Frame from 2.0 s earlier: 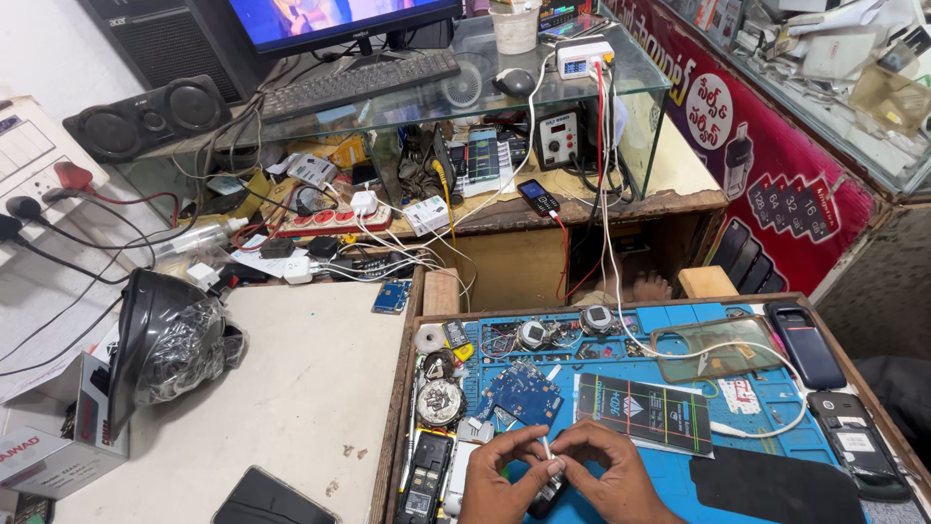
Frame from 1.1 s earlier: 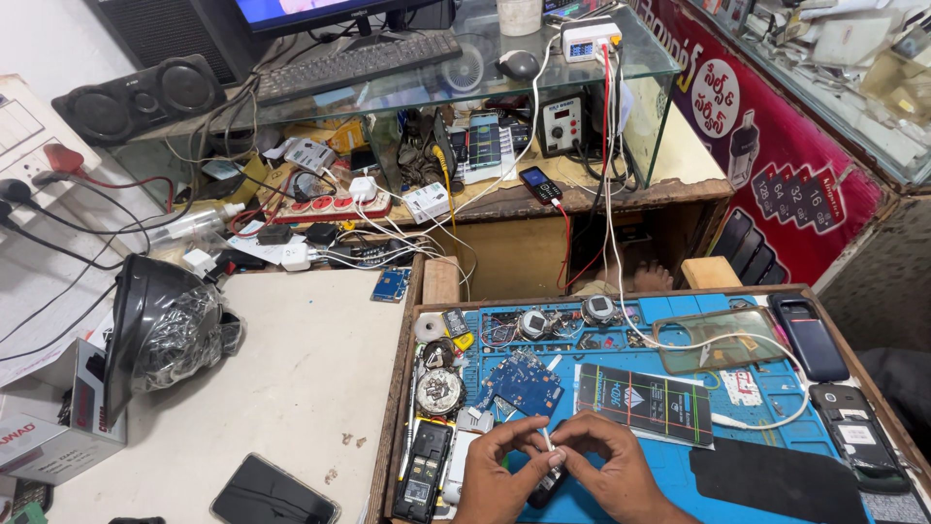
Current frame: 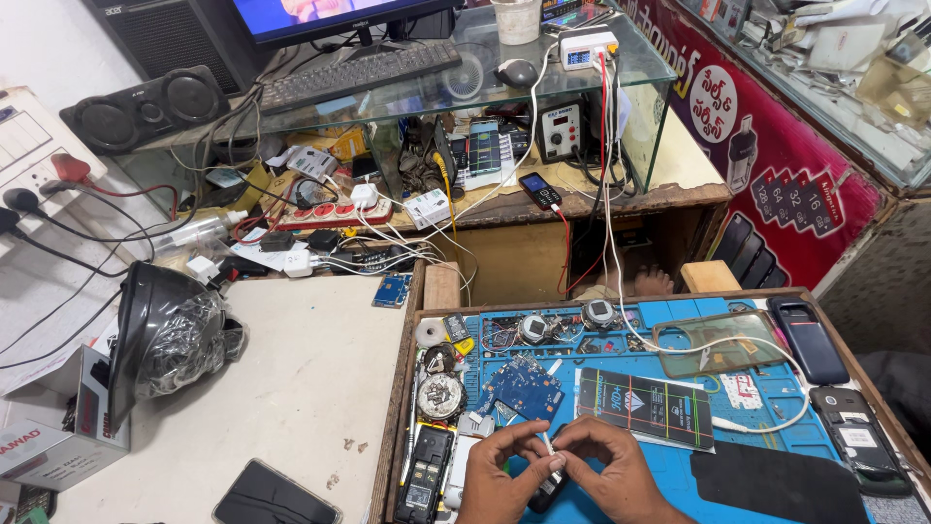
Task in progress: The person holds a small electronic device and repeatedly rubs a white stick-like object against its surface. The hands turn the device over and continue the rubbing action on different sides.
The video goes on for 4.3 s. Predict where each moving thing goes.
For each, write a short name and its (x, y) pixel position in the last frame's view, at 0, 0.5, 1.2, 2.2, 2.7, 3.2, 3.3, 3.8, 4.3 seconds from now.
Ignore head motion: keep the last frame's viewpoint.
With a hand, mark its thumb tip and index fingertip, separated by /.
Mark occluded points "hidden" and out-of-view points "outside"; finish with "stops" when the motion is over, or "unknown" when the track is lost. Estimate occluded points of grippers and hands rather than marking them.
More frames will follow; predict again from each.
right hand: (559, 459)/(558, 447) (559, 457)/(558, 445) (567, 459)/(564, 444) (566, 459)/(563, 443) (573, 451)/(569, 428) (571, 457)/(566, 446) stops

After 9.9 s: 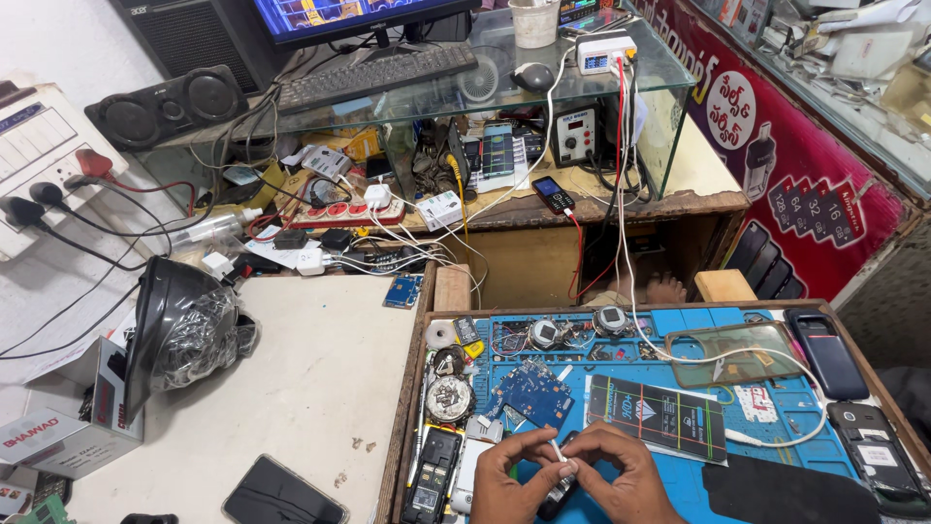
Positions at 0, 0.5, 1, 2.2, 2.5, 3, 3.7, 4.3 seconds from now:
right hand: (572, 467)/(567, 453) (569, 467)/(566, 454) (572, 467)/(564, 452) (571, 466)/(565, 452) (573, 465)/(566, 451) (581, 463)/(574, 447) (576, 462)/(571, 448) (578, 454)/(572, 429)

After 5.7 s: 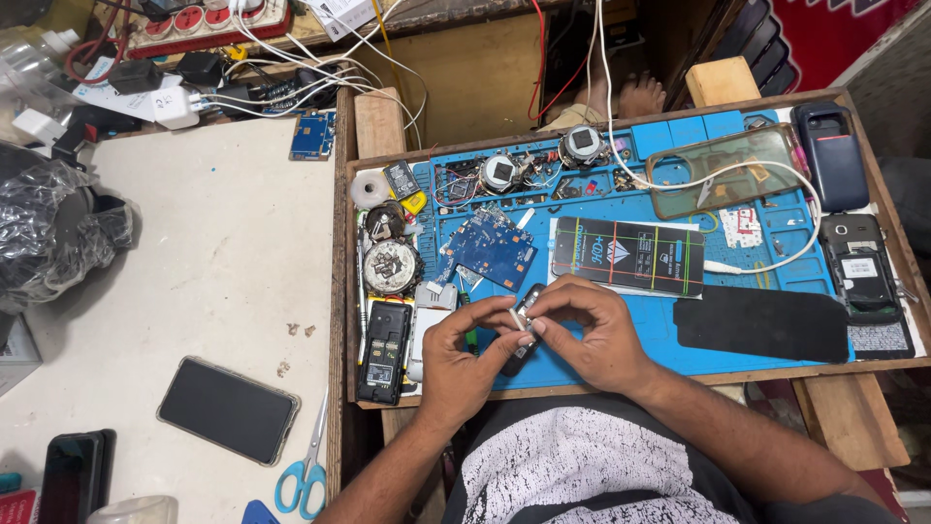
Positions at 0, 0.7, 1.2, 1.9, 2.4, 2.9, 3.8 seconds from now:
left hand: (525, 337)/(514, 300) (526, 337)/(515, 301) (526, 338)/(515, 303) (523, 335)/(518, 309) (493, 309)/(510, 308) (508, 321)/(508, 299) (522, 339)/(513, 302)

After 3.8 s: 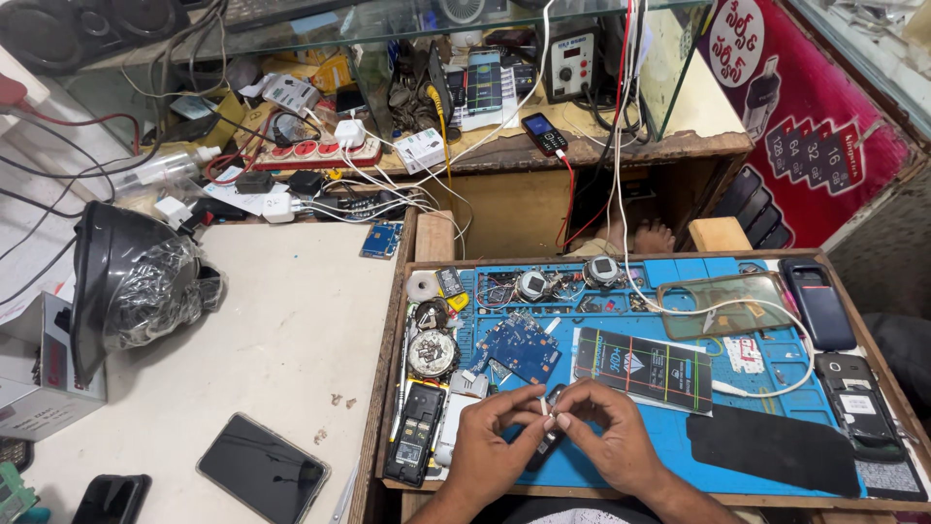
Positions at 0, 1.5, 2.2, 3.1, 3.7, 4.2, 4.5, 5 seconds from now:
left hand: (549, 423)/(543, 389) (557, 432)/(547, 392) (551, 429)/(546, 389) (551, 426)/(545, 387) (553, 426)/(551, 390) (560, 435)/(562, 396) (556, 434)/(556, 394) (556, 434)/(554, 397)

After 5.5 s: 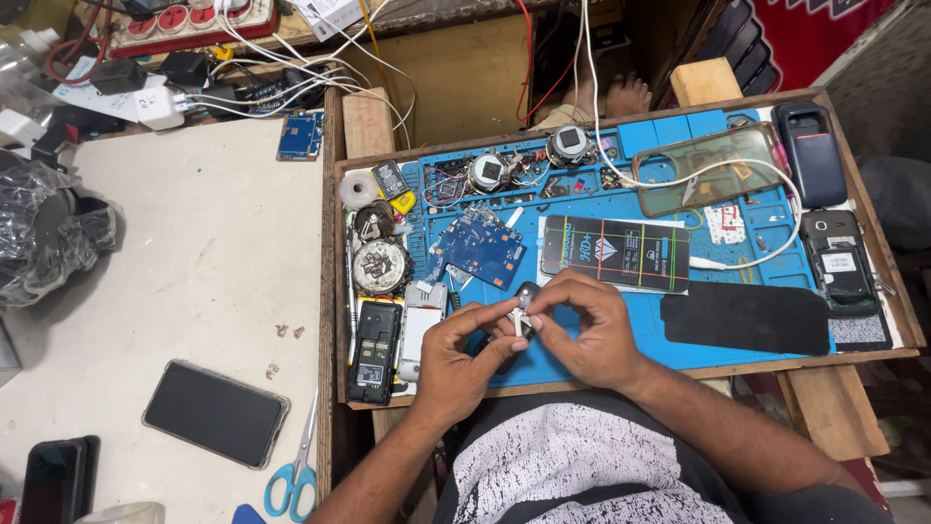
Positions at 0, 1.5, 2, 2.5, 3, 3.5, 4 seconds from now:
left hand: (522, 343)/(520, 303) (523, 346)/(518, 306) (515, 337)/(503, 299) (511, 333)/(497, 298) (510, 332)/(496, 304) (516, 337)/(500, 311) (509, 334)/(501, 315)
right hand: (535, 318)/(534, 309) (539, 312)/(537, 301) (536, 318)/(528, 302) (533, 320)/(527, 310) (538, 317)/(527, 319) (525, 322)/(516, 324) (520, 321)/(520, 323)

